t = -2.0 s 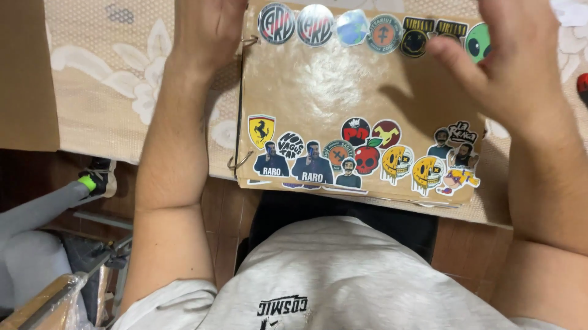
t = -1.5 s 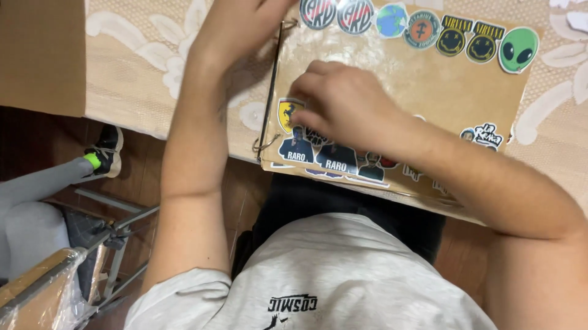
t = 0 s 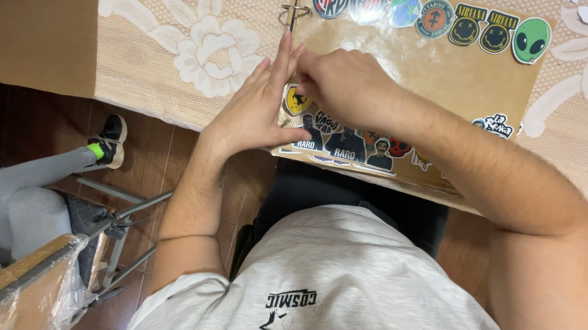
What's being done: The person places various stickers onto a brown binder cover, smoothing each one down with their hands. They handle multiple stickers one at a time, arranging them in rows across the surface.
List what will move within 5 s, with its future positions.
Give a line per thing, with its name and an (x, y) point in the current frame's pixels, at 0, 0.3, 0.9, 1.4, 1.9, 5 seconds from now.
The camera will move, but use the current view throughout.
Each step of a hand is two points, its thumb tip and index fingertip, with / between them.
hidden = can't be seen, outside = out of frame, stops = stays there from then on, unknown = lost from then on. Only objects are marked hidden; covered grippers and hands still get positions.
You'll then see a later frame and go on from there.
yellow Ferrari shield sticker: (296, 99) outside (314, 36) (312, 34) (311, 35) (313, 29)
left hand: (309, 140)/(286, 36) (290, 49)/(273, 7) (308, 70)/(304, 24) (307, 69)/(307, 31) (307, 69)/(308, 32) (313, 69)/(314, 38)
right hand: (301, 86)/(311, 82) outside/(351, 3) (318, 24)/(329, 6) (315, 23)/(329, 11) (319, 24)/(328, 7) (356, 45)/(360, 22)

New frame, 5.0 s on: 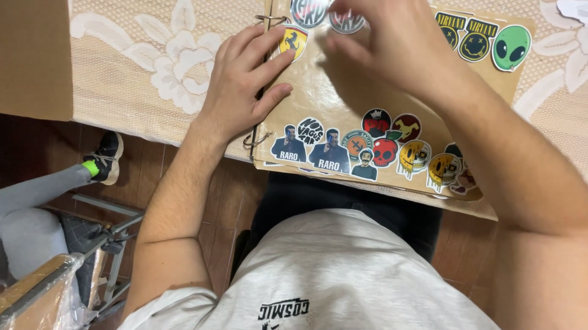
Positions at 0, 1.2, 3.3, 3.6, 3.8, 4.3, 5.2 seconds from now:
round black sticker with red letters and crown: (376, 122) (376, 122) (376, 122) (376, 122) (376, 122) (371, 126) (344, 51)
left hand: (293, 85)/(293, 53) (362, 171)/(386, 78) unknown
right hand: (335, 59)/(338, 35) (385, 128)/(386, 102) unknown

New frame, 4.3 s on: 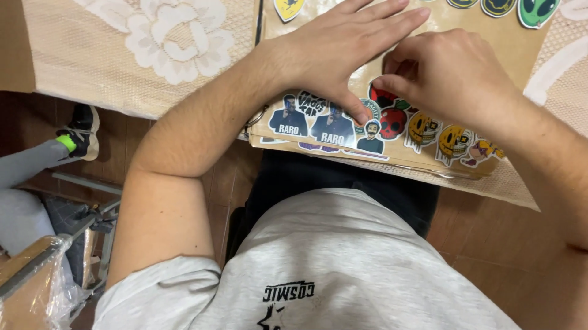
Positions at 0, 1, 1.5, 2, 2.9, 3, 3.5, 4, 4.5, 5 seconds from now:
round black sticker with red letters and crown: (381, 92) (355, 2) outside stops
left hand: (368, 133)/(420, 14) (298, 1)/outside (297, 23)/outside (297, 24)/outside (294, 30)/outside (295, 23)/outside (374, 119)/(421, 27) (373, 120)/(418, 28) unknown
right hand: (379, 85)/(395, 79) outside outside outside outside outside (415, 115)/(424, 88) (419, 97)/(430, 79) (414, 96)/(424, 95) (423, 98)/(433, 95)

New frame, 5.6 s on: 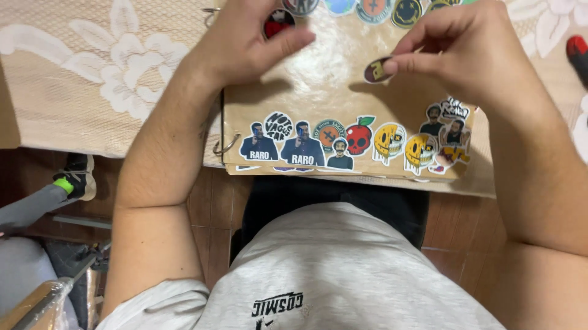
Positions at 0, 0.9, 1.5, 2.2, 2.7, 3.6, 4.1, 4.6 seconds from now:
round maroon sticker with yellow horse: (379, 70) (311, 30) (310, 29) (311, 30) stops
left hand: (310, 34)/(303, 19) (279, 45)/(291, 3) (280, 45)/(279, 12) (283, 48)/outside (284, 48)/(276, 16) (324, 95)/(347, 43) (311, 99)/(326, 41) (319, 110)/(337, 33)
right hand: (380, 65)/(395, 58) (312, 22)/(322, 15) (312, 18)/(320, 13) (307, 33)/(329, 6) (332, 47)/(344, 26) (327, 136)/(338, 127) (322, 136)/(333, 117) (329, 130)/(334, 129)

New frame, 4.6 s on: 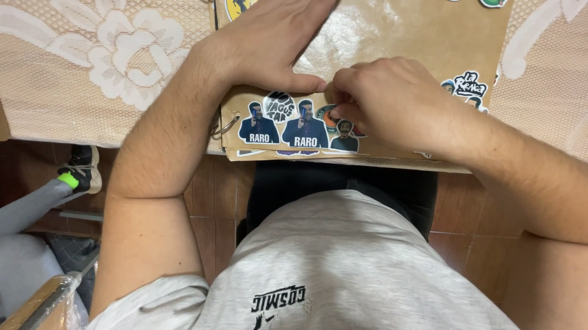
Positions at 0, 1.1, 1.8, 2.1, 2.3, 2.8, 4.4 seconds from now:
round teal and orange Sagittarius sticker: (332, 117) (355, 2) (352, 4) (354, 2) (352, 3) (353, 2) outside
left hand: (324, 89)/(342, 2) (303, 33)/outside (308, 42)/outside (313, 48)/outside (313, 51)/outside (313, 52)/outside (331, 40)/(317, 10)
right hand: (335, 111)/(341, 110) outside outside (363, 6)/outside (343, 16)/outside outside outside

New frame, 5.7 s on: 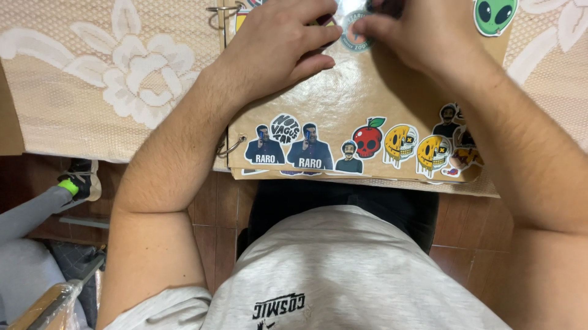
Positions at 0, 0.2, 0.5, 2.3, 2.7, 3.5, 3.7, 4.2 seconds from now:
yellow melting smiley skull sticker: (401, 143) (401, 143) (401, 143) (403, 148) (417, 67) (394, 35) stops
left hand: (333, 64)/(330, 37) (332, 64)/(328, 39) (330, 64)/(334, 36) (324, 60)/(331, 32) (329, 58)/(336, 24) (330, 60)/(334, 28) stops

